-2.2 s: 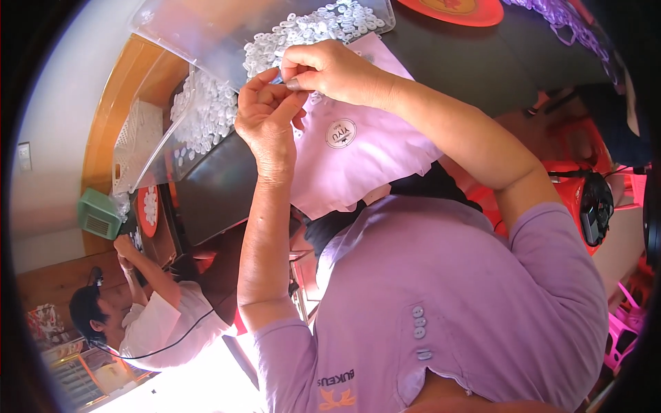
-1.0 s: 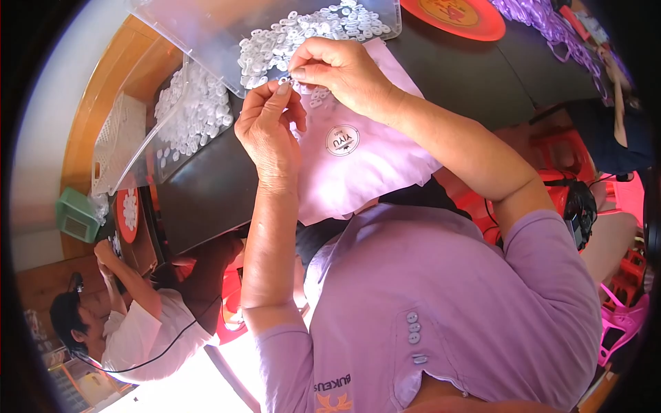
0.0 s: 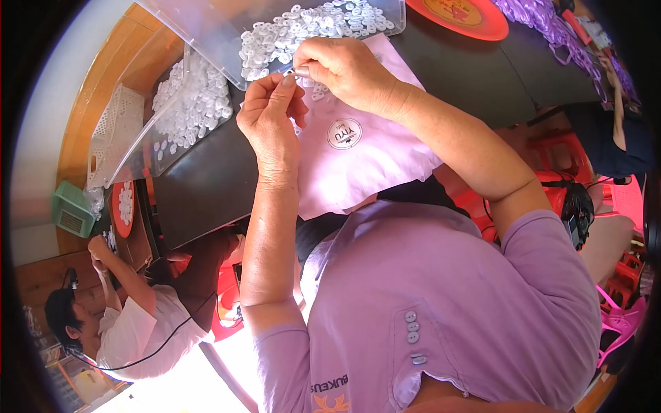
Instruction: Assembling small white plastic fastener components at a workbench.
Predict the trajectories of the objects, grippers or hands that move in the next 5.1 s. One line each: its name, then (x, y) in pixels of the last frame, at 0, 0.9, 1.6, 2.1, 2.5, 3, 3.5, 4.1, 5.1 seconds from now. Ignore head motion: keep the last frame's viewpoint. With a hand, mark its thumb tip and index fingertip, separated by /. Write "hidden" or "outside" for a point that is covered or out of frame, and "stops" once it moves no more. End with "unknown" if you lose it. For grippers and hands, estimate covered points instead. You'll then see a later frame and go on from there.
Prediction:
white plastic fastener base: (288, 73) (287, 75) (290, 76) (286, 76) (289, 77) (285, 75) (276, 76) (259, 64) (292, 57)
left hand: (286, 78)/(288, 80) (285, 78)/(288, 80) (288, 80)/(291, 81) (287, 79)/(290, 81) (285, 81)/(289, 83) (285, 79)/(288, 81) (275, 78)/(280, 82) (258, 67)/(261, 67) (289, 61)/(290, 60)
right hand: (304, 67)/(305, 63) (303, 67)/(303, 63) (304, 70)/(302, 66) (296, 66)/(302, 66) (304, 72)/(302, 67) (304, 72)/(302, 69) (341, 74)/(344, 68) (309, 90)/(304, 83) (312, 42)/(305, 43)

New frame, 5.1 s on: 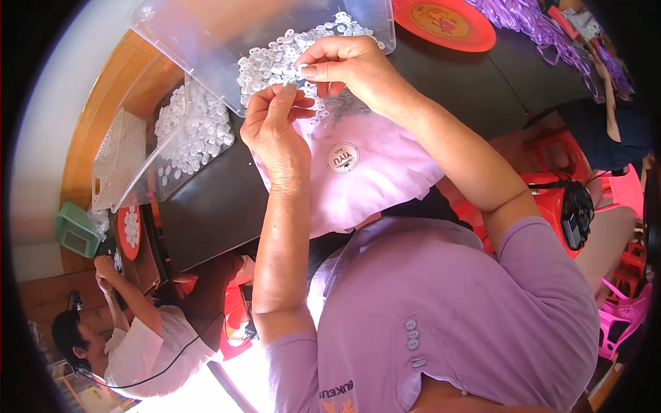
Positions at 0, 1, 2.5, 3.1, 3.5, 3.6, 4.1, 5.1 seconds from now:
white plastic fastener base: (288, 85) (306, 88) (311, 97) (309, 95) (309, 96) (308, 97) (304, 105) hidden
white plastic fastener cover: (302, 68) (306, 77) (308, 91) (304, 89) (305, 92) (304, 93) (301, 101) hidden
left hand: (286, 89)/(287, 88) (308, 86)/(302, 77) (319, 98)/(302, 82) (319, 98)/(304, 80) (323, 96)/(305, 83) (321, 97)/(304, 84) (319, 100)/(299, 93) (305, 140)/(302, 138)
right hand: (307, 70)/(300, 70) (311, 72)/(311, 76) (308, 83)/(319, 100) (305, 86)/(319, 94) (308, 82)/(320, 97) (306, 84)/(320, 99) (304, 93)/(318, 109) (301, 63)/(313, 78)

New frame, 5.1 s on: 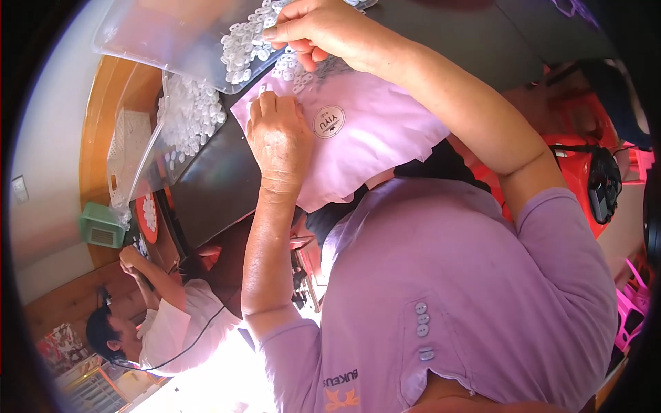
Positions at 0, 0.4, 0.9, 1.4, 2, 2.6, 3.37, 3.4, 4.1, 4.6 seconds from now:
left hand: (297, 106)/(293, 104) (291, 104)/(285, 102) (252, 76)/(266, 76) (300, 88)/(291, 85) (305, 88)/(298, 87) (267, 63)/(278, 63) (277, 70)/(286, 70) (277, 69)/(285, 69) (269, 72)/(276, 72) (267, 72)/(275, 71)
right hand: (268, 32)/(283, 44) (267, 55)/(287, 54) (271, 70)/(259, 67) (274, 49)/(274, 47) (283, 48)/(281, 48) (276, 56)/(277, 55) stops

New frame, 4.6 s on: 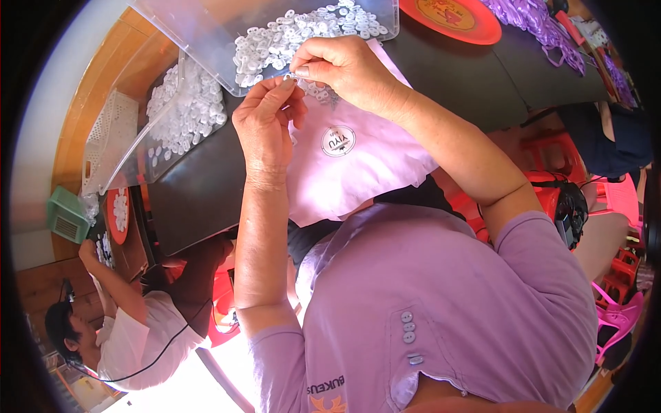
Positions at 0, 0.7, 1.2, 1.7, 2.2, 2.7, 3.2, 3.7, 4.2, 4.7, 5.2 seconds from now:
white plastic fastener base: (289, 77) (288, 83) (289, 82) (294, 83) (219, 92) (207, 100) (227, 90) (234, 89) (247, 83) (237, 87) (243, 84)
handful of white plastic pieces: hidden hidden hidden hidden hidden (262, 74) (292, 90) (293, 93) (293, 93) hidden hidden
left hand: (285, 81)/(291, 82) (289, 85)/(291, 90) (287, 84)/(290, 88) (289, 84)/(293, 90) (221, 93)/(226, 97) (210, 101)/(215, 104) (227, 93)/(230, 95) (235, 92)/(236, 95) (245, 85)/(249, 88) (231, 97)/(247, 80) (241, 90)/(255, 81)
right hand: (301, 70)/(299, 69) (299, 81)/(298, 83) (304, 74)/(301, 73) (301, 80)/(301, 80) (298, 104)/(295, 99) (284, 79)/(277, 79) (302, 82)/(296, 79) (313, 65)/(306, 65) (323, 77)/(310, 71) (262, 117)/(255, 111) (268, 108)/(271, 105)

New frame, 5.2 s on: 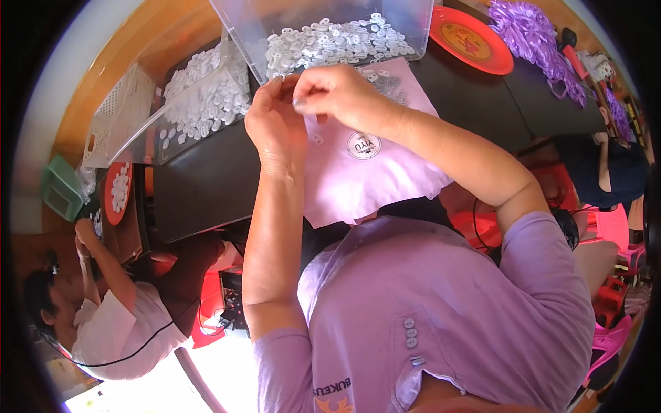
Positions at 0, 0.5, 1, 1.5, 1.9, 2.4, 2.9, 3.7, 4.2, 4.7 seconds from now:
white plastic fastener base: (278, 77) (300, 75) (303, 76) (306, 77) (295, 78) (300, 78) (307, 78) (310, 77) (314, 73) (318, 91)
white plastic fastener cover: hidden (317, 63) (315, 64) (313, 70) (316, 65) (317, 67) (319, 67) (317, 73) (315, 66) (316, 84)
left hand: (274, 83)/(289, 77) (298, 80)/(300, 79) (299, 81)/(300, 80) (303, 80)/(303, 80) (296, 82)/(296, 82) (299, 82)/(300, 82) (304, 82)/(306, 81) (308, 81)/(309, 81) (314, 77)/(308, 71) (336, 91)/(316, 72)
right hand: (301, 105)/(302, 102) (324, 61)/(318, 63) (322, 65)/(314, 64) (322, 71)/(312, 67) (324, 66)/(321, 68) (328, 62)/(321, 62) (329, 69)/(317, 65) (323, 74)/(311, 69) (324, 63)/(323, 73) (322, 78)/(330, 93)

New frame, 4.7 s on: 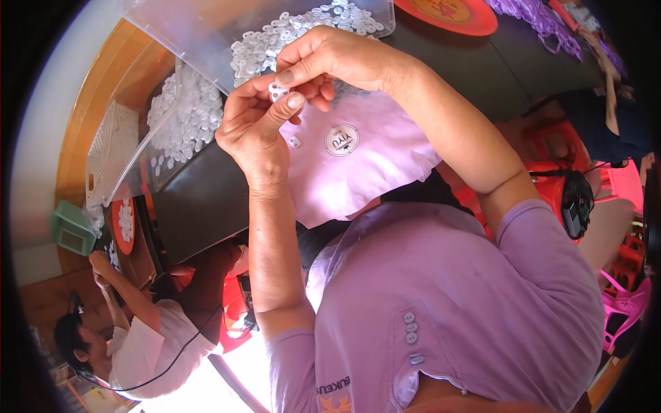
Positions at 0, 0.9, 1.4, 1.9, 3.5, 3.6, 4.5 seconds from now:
white plastic fastener base: (279, 96) (279, 95) (276, 101) (153, 101) hidden hidden hidden
white plastic fastener cover: (275, 90) (274, 89) (273, 97) (153, 101) hidden hidden hidden
white plastic fastener base: hidden hidden hidden (272, 144) hidden hidden (297, 105)
left hand: (298, 92)/(274, 76) (293, 91)/(273, 79) (288, 96)/(271, 87) (176, 87)/(163, 92) (286, 136)/(286, 130) (285, 134)/(285, 129) (296, 111)/(292, 106)
right hand: (278, 83)/(293, 94) (276, 84)/(296, 94) (275, 92)/(297, 101) (268, 73)/(283, 85) (347, 80)/(341, 76) (348, 83)/(343, 79) (341, 89)/(337, 84)

